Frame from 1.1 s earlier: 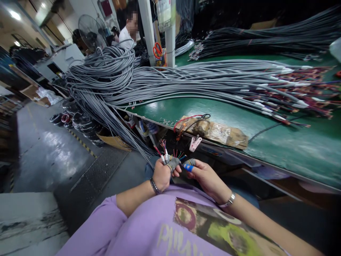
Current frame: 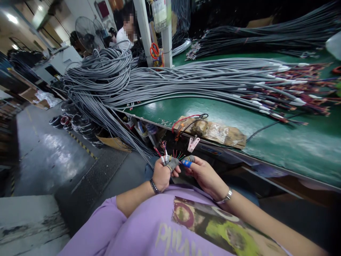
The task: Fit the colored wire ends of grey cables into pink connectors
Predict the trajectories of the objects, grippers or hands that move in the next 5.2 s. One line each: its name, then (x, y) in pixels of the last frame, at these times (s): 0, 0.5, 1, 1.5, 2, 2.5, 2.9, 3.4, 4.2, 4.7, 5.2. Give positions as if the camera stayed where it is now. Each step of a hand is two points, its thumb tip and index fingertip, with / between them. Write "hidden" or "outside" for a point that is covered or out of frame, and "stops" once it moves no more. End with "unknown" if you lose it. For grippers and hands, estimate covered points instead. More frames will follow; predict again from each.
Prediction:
bunch of grey cables with colored wire ends: (166, 159) (165, 155) (175, 154) (177, 154) (175, 156) (175, 155) (173, 155) (175, 154) (171, 153) stops
left hand: (178, 158)/(178, 167) (180, 157)/(177, 163) (192, 159)/(186, 164) (194, 158)/(186, 165) (191, 161)/(186, 167) (192, 157)/(186, 164) (190, 158)/(185, 165) (192, 157)/(187, 163) (187, 154)/(184, 160) (186, 157)/(184, 163) (186, 154)/(184, 161)
right hand: (183, 161)/(187, 166) (199, 147)/(195, 154) (197, 139)/(189, 145) (198, 137)/(187, 145) (196, 141)/(191, 145) (195, 137)/(187, 142) (197, 136)/(189, 143) (197, 135)/(189, 141) (196, 136)/(189, 143) (200, 137)/(189, 144) (195, 139)/(189, 143)

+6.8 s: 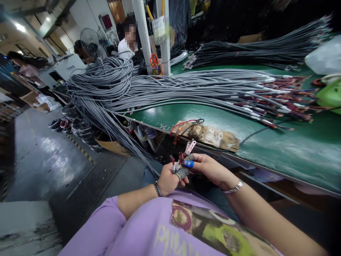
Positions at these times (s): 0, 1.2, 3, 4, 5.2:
bunch of grey cables with colored wire ends: (176, 165) (176, 157) (172, 158) (173, 163) (170, 163)
left hand: (191, 169)/(186, 175) (192, 157)/(187, 165) (185, 157)/(184, 165) (187, 164)/(185, 173) (183, 162)/(183, 170)
right hand: (184, 163)/(185, 166) (194, 140)/(188, 150) (197, 145)/(185, 155) (189, 163)/(191, 167) (183, 162)/(185, 166)

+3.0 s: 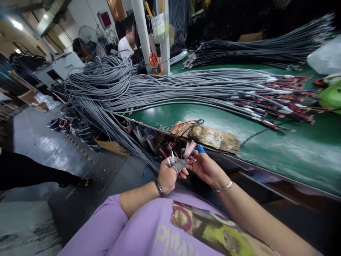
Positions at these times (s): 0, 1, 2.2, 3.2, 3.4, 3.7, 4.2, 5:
bunch of grey cables with colored wire ends: (171, 160) (172, 164) (169, 165) (171, 166) (171, 167) (169, 165) (167, 161) (174, 154)
left hand: (185, 159)/(183, 167) (187, 166)/(184, 174) (183, 164)/(182, 172) (186, 169)/(185, 178) (187, 170)/(184, 179) (183, 167)/(182, 174) (183, 164)/(182, 170) (189, 159)/(187, 163)
right hand: (196, 147)/(184, 156) (188, 165)/(191, 169) (182, 164)/(184, 168) (183, 165)/(185, 171) (182, 164)/(185, 171) (186, 163)/(192, 169) (195, 148)/(190, 155) (194, 141)/(186, 147)

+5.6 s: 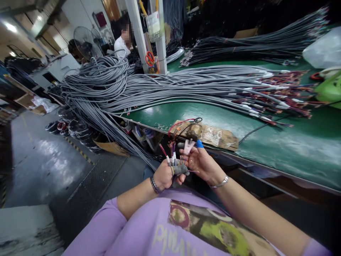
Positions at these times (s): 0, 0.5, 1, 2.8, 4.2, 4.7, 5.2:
left hand: (187, 165)/(185, 170) (187, 160)/(184, 166) (189, 160)/(186, 166) (188, 156)/(185, 164) (185, 164)/(182, 172) stops
right hand: (194, 140)/(184, 146) (191, 142)/(187, 148) (191, 143)/(186, 148) (191, 142)/(177, 150) (183, 164)/(186, 165) (190, 160)/(189, 164) (187, 169)/(187, 169)

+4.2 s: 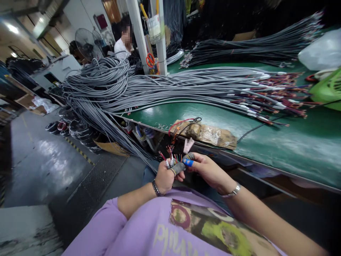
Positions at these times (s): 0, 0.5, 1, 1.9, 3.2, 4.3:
bunch of grey cables with colored wire ends: (170, 163) (169, 164) (170, 163) (175, 167) (173, 156) (177, 167)
left hand: (185, 162)/(181, 171) (184, 163)/(181, 171) (185, 164)/(182, 173) (190, 170)/(185, 177) (187, 156)/(185, 163) (191, 169)/(187, 176)
right hand: (183, 163)/(186, 164) (190, 159)/(189, 162) (186, 167)/(187, 167) (183, 165)/(186, 168) (194, 140)/(183, 152) (186, 161)/(189, 164)

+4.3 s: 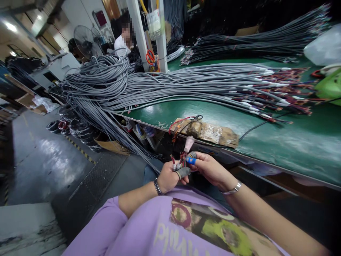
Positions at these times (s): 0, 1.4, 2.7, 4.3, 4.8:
bunch of grey cables with colored wire ends: (177, 166) (174, 155) (173, 165) (164, 159) (171, 153)
left hand: (191, 168)/(187, 174) (188, 153)/(186, 162) (187, 164)/(185, 171) (178, 157)/(178, 163) (186, 152)/(186, 160)

